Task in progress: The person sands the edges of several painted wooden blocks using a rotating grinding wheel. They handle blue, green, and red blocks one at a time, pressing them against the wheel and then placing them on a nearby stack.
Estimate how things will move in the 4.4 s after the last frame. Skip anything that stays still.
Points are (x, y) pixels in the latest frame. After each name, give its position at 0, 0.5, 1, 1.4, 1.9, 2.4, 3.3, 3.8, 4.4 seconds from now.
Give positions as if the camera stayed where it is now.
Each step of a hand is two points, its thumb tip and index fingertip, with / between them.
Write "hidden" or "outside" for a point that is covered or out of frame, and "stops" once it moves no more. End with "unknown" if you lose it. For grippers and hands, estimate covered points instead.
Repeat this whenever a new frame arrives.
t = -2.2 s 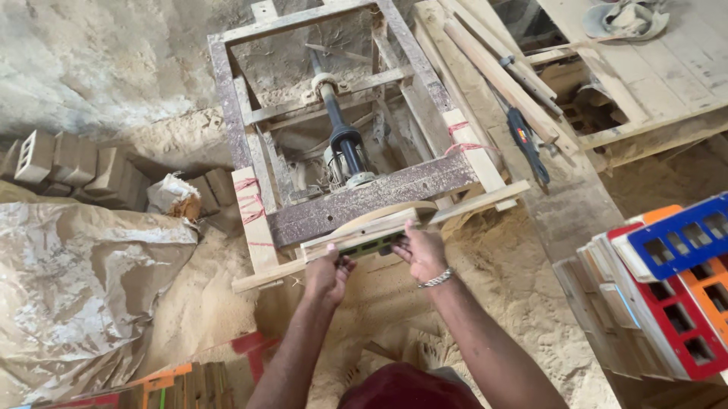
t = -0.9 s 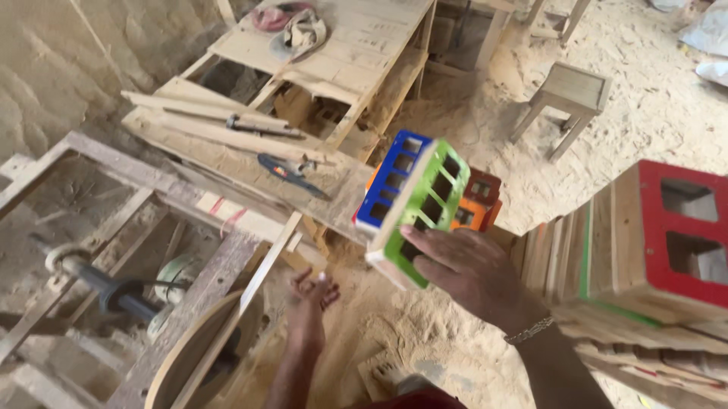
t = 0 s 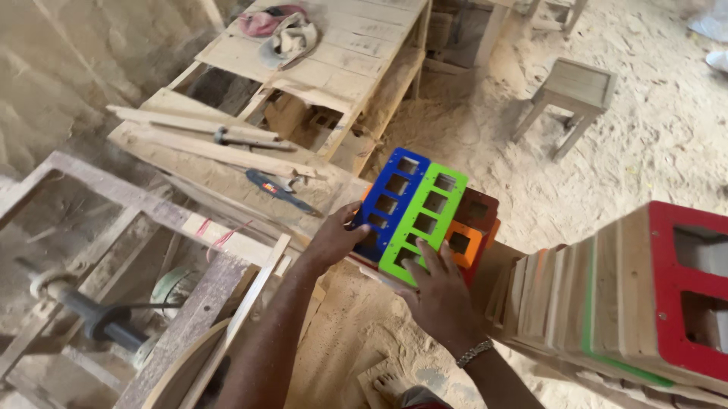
green-faced wooden block with cutouts: (423, 222) hidden hidden hidden hidden (450, 201) stops
green-faced wooden block with cutouts: hidden outside outside outside outside outside outside (256, 328) outside
left hand: (365, 229)/(358, 203) outside outside outside outside outside outside (263, 343)/(275, 358) outside
right hand: (397, 292)/(408, 258) (336, 363)/(328, 328) outside outside outside/(304, 408) (257, 386)/(262, 395) (252, 336)/(268, 356) (282, 270)/(297, 286) outside/(284, 379)

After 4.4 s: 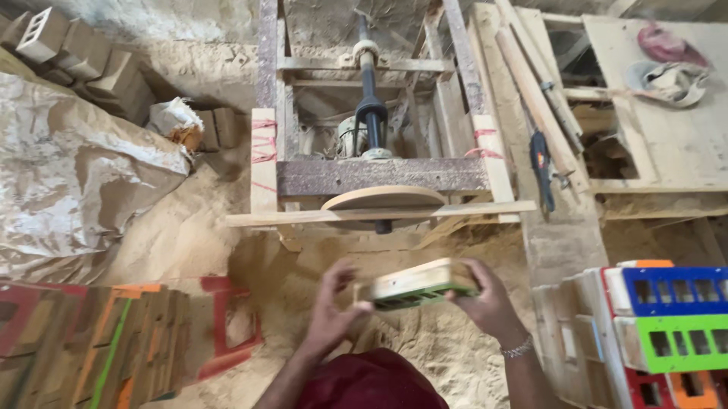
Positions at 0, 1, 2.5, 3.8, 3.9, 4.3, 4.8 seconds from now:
green-faced wooden block with cutouts: (416, 286) (371, 270) (331, 233) (447, 224) (455, 223) (438, 312) (380, 279)
left hand: (371, 305)/(347, 261) (360, 245)/(364, 252) (306, 241)/(300, 231) (417, 233)/(412, 227) (418, 238)/(419, 231) (409, 311)/(404, 284) (359, 250)/(376, 260)
right hand: (444, 294)/(450, 269) (386, 242)/(372, 261) (388, 237)/(377, 248) (492, 222)/(473, 238) (501, 224)/(482, 236) (440, 295)/(448, 284) (389, 242)/(374, 259)

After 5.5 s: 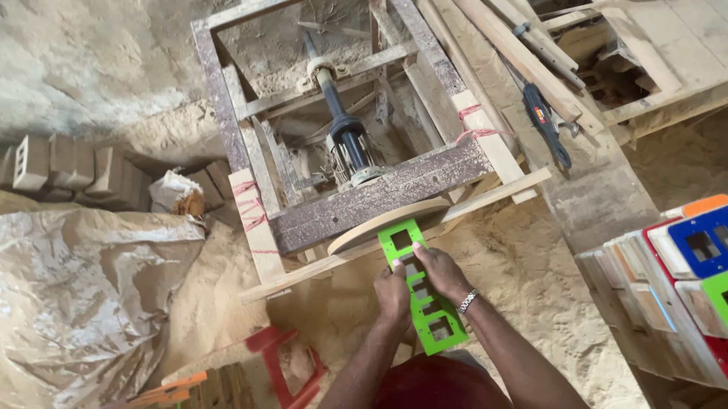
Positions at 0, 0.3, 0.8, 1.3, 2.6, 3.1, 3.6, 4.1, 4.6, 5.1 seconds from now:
green-faced wooden block with cutouts: (421, 286) (445, 275) (474, 319) (438, 280) (409, 347) (390, 311) (388, 301) (355, 308) (427, 283) (416, 268)
left hand: (397, 262)/(405, 265) (421, 252)/(427, 254) (476, 337)/(459, 300) (402, 283)/(393, 275) (404, 339)/(398, 303) (359, 348)/(369, 340) (369, 339)/(388, 332) (316, 324)/(322, 322) (382, 287)/(386, 274) (372, 267)/(382, 259)
right hand: (417, 244)/(416, 270) (441, 235)/(434, 254) (493, 326)/(482, 296) (487, 276)/(469, 278) (424, 331)/(423, 302) (414, 262)/(404, 263) (397, 242)/(412, 254) (406, 285)/(401, 286) (466, 270)/(462, 274) (451, 252)/(451, 266)

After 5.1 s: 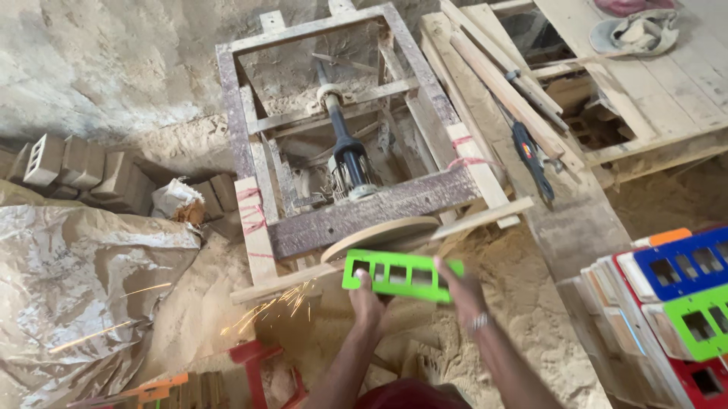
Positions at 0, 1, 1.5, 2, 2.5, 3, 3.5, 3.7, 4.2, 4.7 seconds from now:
green-faced wooden block with cutouts: (403, 276) (372, 332) (371, 306) (349, 287) (460, 345) (637, 388) (725, 385) (724, 373) outside outside
left hand: (361, 272)/(371, 266) (351, 353)/(350, 334) (350, 343)/(367, 341) (313, 300)/(321, 312) (412, 374)/(416, 361) outside/(566, 374) (664, 335)/(672, 271) (651, 309)/(650, 249) (533, 327)/(520, 302) outside
right hand: (436, 262)/(436, 277) (398, 297)/(391, 290) (381, 257)/(389, 277) (392, 261)/(379, 270) (526, 347)/(514, 321) outside (659, 401)/outside (655, 388)/(720, 380) (570, 386)/(579, 372) (419, 365)/(412, 338)

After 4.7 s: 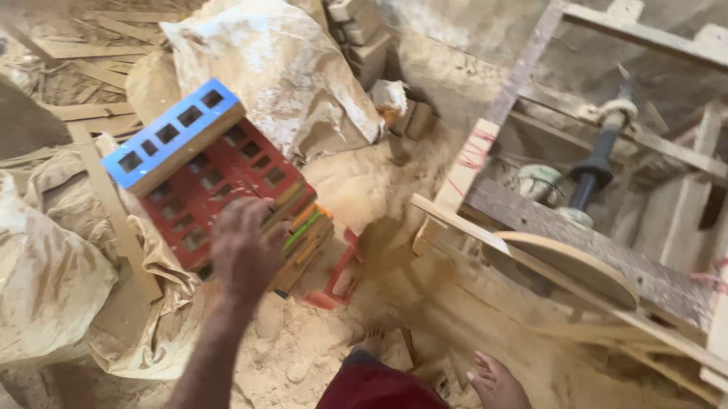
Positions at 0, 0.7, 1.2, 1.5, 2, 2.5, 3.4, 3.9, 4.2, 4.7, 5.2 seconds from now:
blue-faced wooden block with cutouts: (172, 135) (214, 130) (457, 305) (539, 364) (530, 282) (496, 238) (602, 301) (531, 342) (493, 305) (487, 278) (558, 323)
left hand: (284, 222)/(269, 205) (214, 140)/(219, 147) (445, 313)/(447, 302) (475, 347)/(474, 338) (476, 264)/(473, 264) (453, 226)/(454, 234) (561, 294)/(538, 296) (489, 343)/(495, 309) (488, 285)/(492, 288) (482, 256)/(482, 270) (548, 296)/(548, 308)
right hand: (468, 373)/(478, 351) (449, 363)/(461, 344) (465, 367)/(493, 323) (561, 406)/(563, 380) (574, 320)/(554, 316) (546, 265)/(521, 276) (676, 334)/(645, 349) (541, 341)/(558, 331) (525, 290)/(505, 287) (514, 263)/(483, 275) (582, 310)/(550, 313)

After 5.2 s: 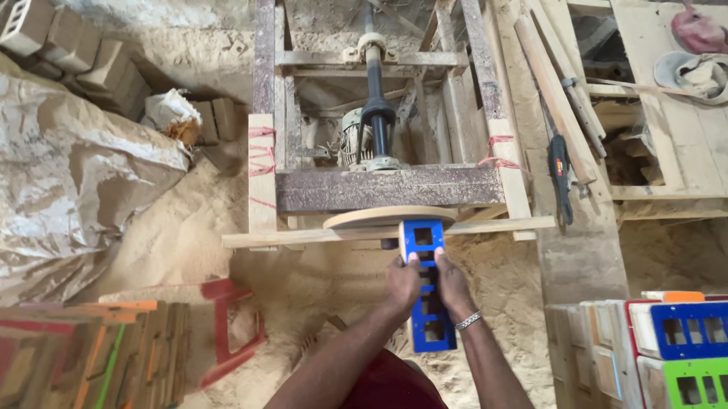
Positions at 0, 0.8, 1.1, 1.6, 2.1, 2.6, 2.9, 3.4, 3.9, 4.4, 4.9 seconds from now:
blue-faced wooden block with cutouts: (428, 284) (361, 310) (324, 253) (318, 245) (382, 244) (443, 235) (449, 325) (378, 310) (362, 292) (401, 287) (446, 280)
left hand: (412, 255)/(418, 261) (326, 308)/(320, 291) (292, 266)/(287, 253) (288, 254)/(286, 242) (353, 257)/(349, 248) (407, 253)/(405, 247) (402, 331)/(380, 295) (363, 277)/(377, 281) (348, 257)/(354, 265) (388, 256)/(393, 261) (434, 249)/(432, 256)
right hand: (440, 251)/(422, 265) (407, 307)/(416, 289) (384, 252)/(373, 269) (380, 236)/(370, 261) (445, 236)/(433, 258) (504, 237)/(486, 250) (452, 334)/(463, 311) (393, 280)/(376, 295) (373, 255)/(364, 282) (413, 254)/(400, 276) (459, 250)/(443, 261)

